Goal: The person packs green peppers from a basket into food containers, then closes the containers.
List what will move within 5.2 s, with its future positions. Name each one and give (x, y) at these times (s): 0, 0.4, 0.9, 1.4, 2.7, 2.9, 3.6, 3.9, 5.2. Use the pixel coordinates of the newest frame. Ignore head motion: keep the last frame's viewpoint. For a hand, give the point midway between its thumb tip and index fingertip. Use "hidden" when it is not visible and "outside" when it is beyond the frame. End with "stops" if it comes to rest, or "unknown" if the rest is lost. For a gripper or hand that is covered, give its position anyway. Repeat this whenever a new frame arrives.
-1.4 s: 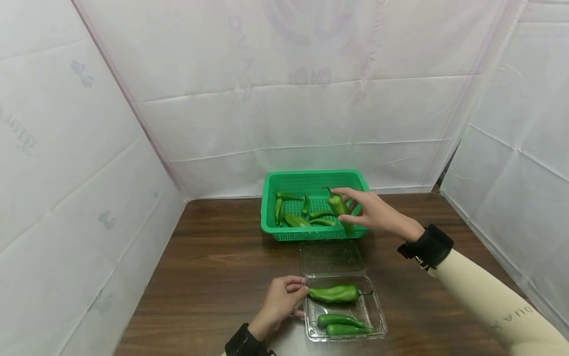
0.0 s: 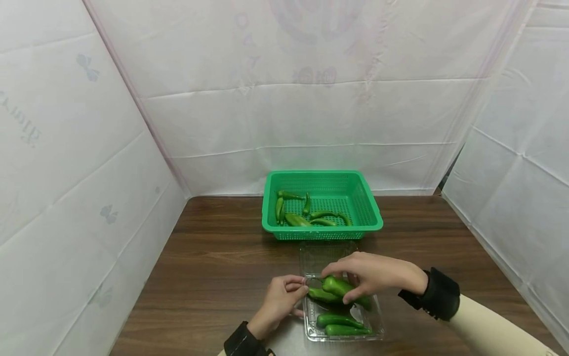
large green pepper: (343, 290) (343, 301) (341, 302) (340, 305) (334, 313) stops
left hand: (302, 288) (301, 288) (301, 288) (301, 288) (302, 287) (302, 287) (302, 286) (302, 287) (269, 248)
right hand: (324, 291) (324, 303) (323, 308) (323, 310) (319, 315) stops

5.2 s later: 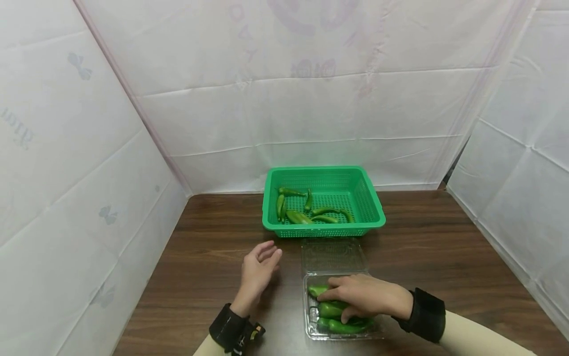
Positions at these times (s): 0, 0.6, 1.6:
left hand: (269, 247) (257, 223) unknown

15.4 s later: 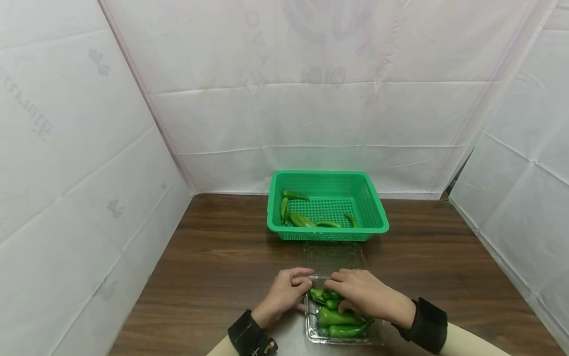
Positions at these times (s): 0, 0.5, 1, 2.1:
left hand: (307, 279) (306, 278) (297, 268) (267, 220)
right hand: (326, 305) (325, 305) (324, 297) (322, 293)

